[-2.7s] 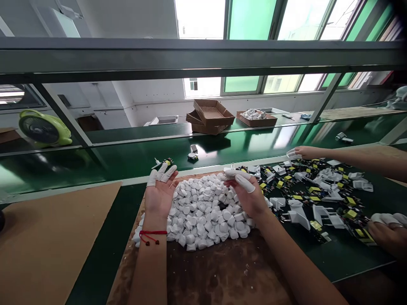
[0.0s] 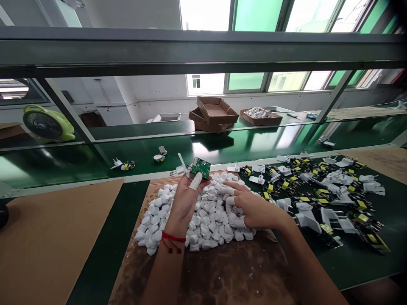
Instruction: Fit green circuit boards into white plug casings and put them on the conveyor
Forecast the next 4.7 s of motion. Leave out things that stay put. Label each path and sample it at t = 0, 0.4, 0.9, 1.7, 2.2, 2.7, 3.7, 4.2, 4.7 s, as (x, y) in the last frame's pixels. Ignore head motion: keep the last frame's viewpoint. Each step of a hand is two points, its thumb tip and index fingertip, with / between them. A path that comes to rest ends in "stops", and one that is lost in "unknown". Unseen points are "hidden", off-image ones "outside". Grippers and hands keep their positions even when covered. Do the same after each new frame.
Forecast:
circuit board with white plug: (200, 168) (201, 169) (203, 171) (221, 183) (219, 181) (220, 183) (221, 186) (226, 186) (226, 175)
left hand: (200, 173)/(201, 168) (202, 174)/(205, 170) (206, 175)/(208, 172) (230, 199)/(224, 181) (229, 197)/(223, 199) (233, 202)/(229, 189) (230, 200)/(226, 181) (229, 203)/(221, 177) (232, 183)/(232, 175)
right hand: (236, 218)/(238, 221) (237, 219)/(242, 222) (231, 219)/(237, 221) (237, 177)/(231, 171) (236, 183)/(233, 174) (229, 185)/(237, 180) (226, 184)/(220, 178) (231, 184)/(229, 175) (237, 174)/(233, 166)

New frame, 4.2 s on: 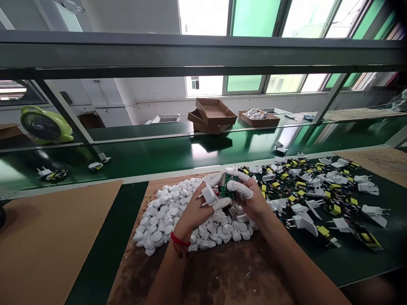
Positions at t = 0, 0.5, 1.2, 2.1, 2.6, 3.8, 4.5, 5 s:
circuit board with white plug: (224, 187) (224, 176) (221, 183) (225, 179) (225, 183) (223, 179) (223, 177) (215, 186)
small white pad: hidden (232, 177) (225, 188) (227, 190) (229, 190) hidden hidden (214, 188)
left hand: (227, 204)/(219, 178) (230, 184)/(230, 176) (231, 190)/(228, 176) (225, 186)/(232, 189) (233, 196)/(233, 186) (229, 186)/(232, 177) (223, 180)/(228, 177) (213, 179)/(214, 182)
right hand: (229, 185)/(226, 176) (234, 175)/(231, 167) (222, 189)/(220, 179) (226, 186)/(222, 178) (230, 184)/(222, 178) (225, 189)/(217, 175) (224, 187)/(216, 176) (218, 187)/(210, 177)

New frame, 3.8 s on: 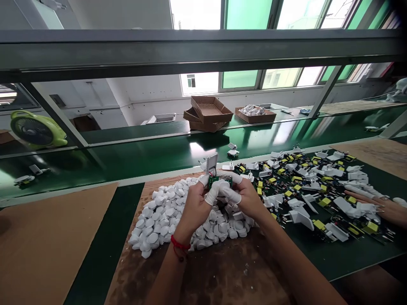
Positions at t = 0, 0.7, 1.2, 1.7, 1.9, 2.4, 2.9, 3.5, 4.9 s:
circuit board with white plug: (217, 178) (217, 176) (210, 185) (198, 178) (205, 178) (228, 198) (232, 197) (232, 205) (228, 200)
small white pad: hidden hidden (209, 188) (199, 178) (207, 179) hidden hidden hidden hidden
small white pad: hidden hidden hidden hidden hidden hidden (235, 185) (237, 195) (232, 191)
left hand: (222, 184)/(226, 176) (216, 179)/(222, 175) (207, 178)/(209, 181) (191, 178)/(198, 170) (199, 176)/(205, 169) (234, 215)/(231, 185) (236, 217)/(226, 173) (237, 225)/(226, 172) (229, 220)/(215, 163)
right hand: (218, 188)/(210, 174) (217, 186)/(210, 175) (212, 186)/(204, 176) (235, 181)/(228, 170) (231, 178)/(231, 168) (233, 170)/(232, 169) (240, 185)/(233, 181) (236, 188)/(233, 192) (226, 190)/(219, 185)

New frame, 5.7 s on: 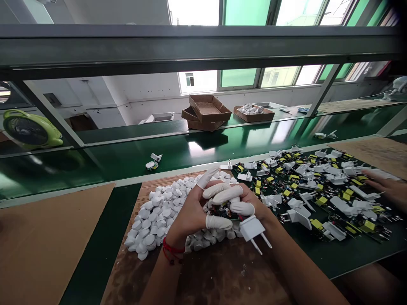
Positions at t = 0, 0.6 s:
right hand: (232, 209)/(219, 214) (236, 198)/(227, 204)

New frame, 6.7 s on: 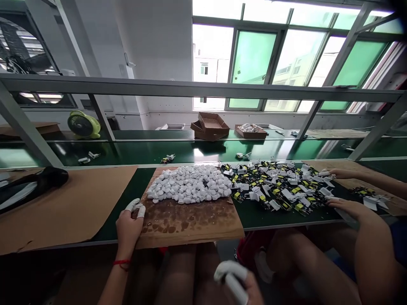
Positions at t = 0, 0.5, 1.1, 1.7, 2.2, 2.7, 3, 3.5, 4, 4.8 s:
circuit board with white plug: hidden hidden (241, 190) (239, 189) (209, 164) (199, 163) (192, 171) stops
left hand: (141, 207)/(136, 201) (144, 209)/(140, 205) (144, 209)/(143, 205) (145, 208)/(142, 203) (187, 170)/(188, 177) (191, 165)/(192, 176) (187, 163)/(195, 168) (188, 165)/(196, 165) stops

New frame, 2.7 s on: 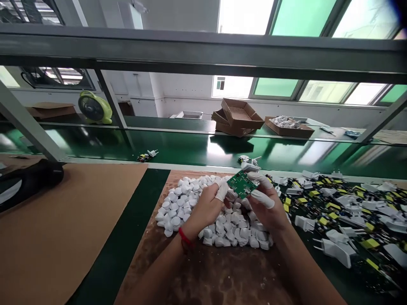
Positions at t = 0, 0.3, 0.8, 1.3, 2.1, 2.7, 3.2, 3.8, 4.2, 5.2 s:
circuit board with white plug: (242, 182) (229, 194) (227, 195) (227, 195) (226, 195) (218, 180) (212, 176) (190, 266) outside hidden
left hand: (227, 184)/(229, 202) (221, 179)/(233, 188) (222, 181)/(236, 183) (222, 182)/(234, 181) (219, 183)/(234, 185) (211, 179)/(218, 172) (210, 181)/(212, 169) (184, 289)/(190, 218) outside/(214, 249) unknown
right hand: (248, 193)/(248, 178) (236, 206)/(235, 192) (233, 205)/(237, 190) (234, 204)/(235, 192) (236, 204)/(234, 190) (240, 198)/(236, 193) (241, 196)/(231, 191) (268, 268)/(250, 256) (272, 287)/(255, 276) (270, 277)/(256, 267)

